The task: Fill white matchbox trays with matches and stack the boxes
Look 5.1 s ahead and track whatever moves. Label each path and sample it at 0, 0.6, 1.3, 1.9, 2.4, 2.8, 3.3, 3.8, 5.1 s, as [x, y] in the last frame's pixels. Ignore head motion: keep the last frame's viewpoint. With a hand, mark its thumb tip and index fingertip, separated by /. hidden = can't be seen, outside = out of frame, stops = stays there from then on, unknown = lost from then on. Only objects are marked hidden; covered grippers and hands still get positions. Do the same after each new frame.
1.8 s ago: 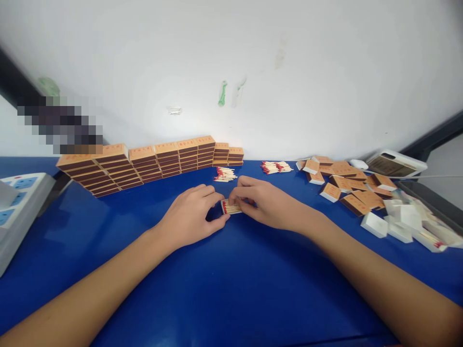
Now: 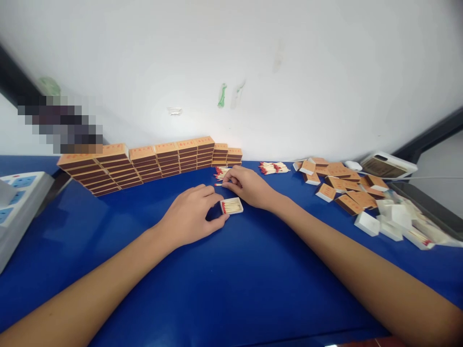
white matchbox tray: [232, 206] [224, 199] [227, 201] [227, 200] [228, 201] [227, 204] [238, 214] [237, 214] [225, 201]
left hand: [226, 213]/[223, 207] [221, 206]/[216, 200] [222, 209]/[218, 201] [223, 209]/[218, 200] [223, 209]/[219, 201] [225, 210]/[220, 203] [229, 220]/[230, 209] [229, 221]/[229, 211] [223, 208]/[215, 206]
right hand: [225, 184]/[226, 186] [231, 195]/[232, 198] [236, 179]/[236, 181] [248, 188]/[249, 192] [241, 195]/[242, 197] [233, 202]/[236, 204] [236, 192]/[241, 194] [224, 183]/[230, 186] [229, 196]/[230, 199]

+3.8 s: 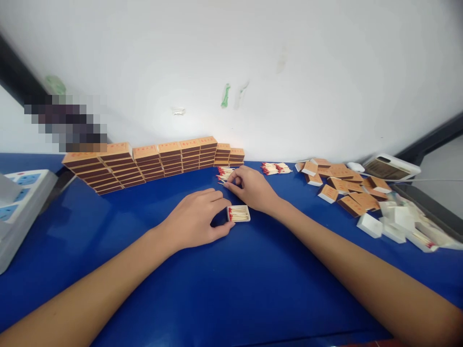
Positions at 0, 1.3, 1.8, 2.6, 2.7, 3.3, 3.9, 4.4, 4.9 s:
white matchbox tray: [239, 214] [227, 201] stops
left hand: [231, 221]/[231, 211] [225, 208]/[217, 205] [225, 209]/[219, 204] stops
right hand: [226, 183]/[232, 186] [231, 195]/[233, 198] [238, 197]/[240, 200] [231, 196]/[235, 200] [230, 190]/[234, 194] [231, 181]/[232, 184] [232, 183]/[233, 186] [233, 185]/[233, 185] [230, 183]/[230, 182]

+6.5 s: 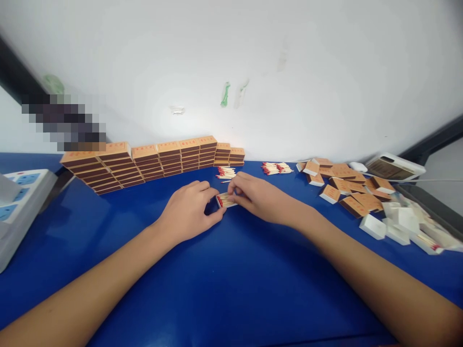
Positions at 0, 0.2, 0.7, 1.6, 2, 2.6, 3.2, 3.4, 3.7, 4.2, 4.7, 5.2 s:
right hand: [232, 193]/[232, 195] [234, 180]/[230, 180] [231, 182]/[225, 179] [231, 181]/[232, 185] [235, 188]/[234, 192] [231, 197]/[231, 200] [233, 201]/[233, 202] [232, 198]/[231, 199] [229, 201]/[230, 202] [231, 200]/[230, 202] [232, 200]/[226, 203] [233, 179]/[232, 180]

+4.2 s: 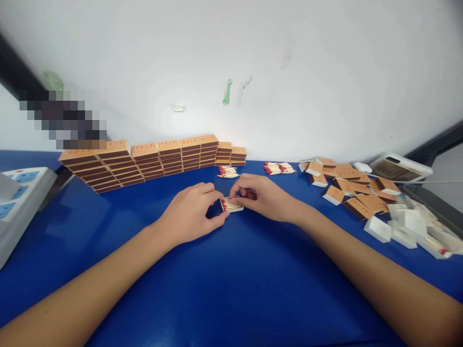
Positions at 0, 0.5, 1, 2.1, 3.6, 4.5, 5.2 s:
red-tipped match: hidden hidden hidden [236, 190] [235, 191] [231, 199] hidden
right hand: [232, 200]/[231, 202] [233, 200]/[227, 203] [234, 179]/[233, 180] [242, 189]/[242, 192] [241, 189]/[242, 192] [237, 202]/[239, 206] [239, 187]/[239, 188]

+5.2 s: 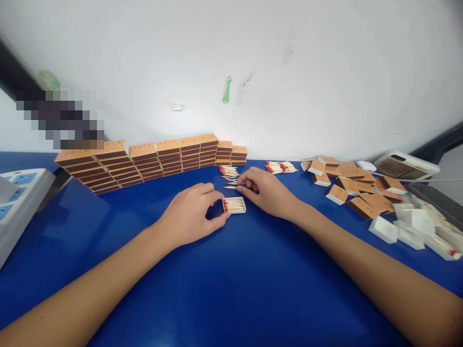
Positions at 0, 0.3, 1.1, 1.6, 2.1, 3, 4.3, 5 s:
red-tipped match: [231, 187] [233, 187] [229, 188] [234, 190] [232, 199] hidden hidden hidden
right hand: [239, 188]/[239, 188] [244, 186]/[245, 189] [237, 189]/[236, 188] [242, 188]/[243, 191] [242, 203]/[242, 206] [242, 184]/[243, 185] stops

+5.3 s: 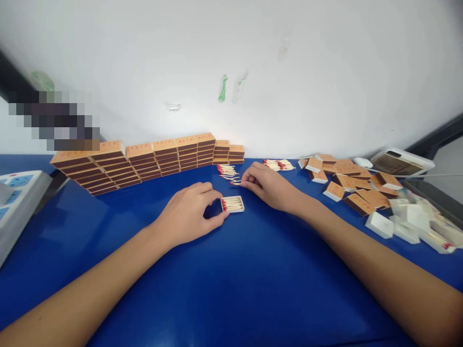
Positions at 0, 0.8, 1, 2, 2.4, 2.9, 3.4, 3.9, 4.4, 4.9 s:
white matchbox tray: [233, 204] [231, 204] [232, 204] [231, 205] [232, 203] [227, 190] [235, 190] hidden hidden hidden
orange matchbox sleeve: [237, 148] [237, 148] [237, 148] [237, 148] [237, 144] [248, 184] [254, 186] [244, 214] [164, 130] [134, 145]
red-tipped match: [236, 184] [228, 197] hidden hidden hidden hidden hidden hidden hidden hidden
left hand: [227, 211]/[223, 203] [226, 211]/[222, 202] [226, 211]/[223, 202] [225, 211]/[222, 203] [225, 210]/[223, 202] [222, 198]/[220, 187] [229, 202]/[228, 185] [249, 232]/[240, 209] [157, 140]/[154, 128] [128, 147]/[122, 134]
right hand: [243, 182]/[244, 185] [234, 196]/[235, 198] [234, 195]/[235, 197] [244, 155]/[247, 163] [241, 142]/[249, 149] [250, 180]/[256, 189] [257, 178]/[252, 175] [250, 202]/[231, 189] [255, 195]/[240, 187] [253, 196]/[239, 197]

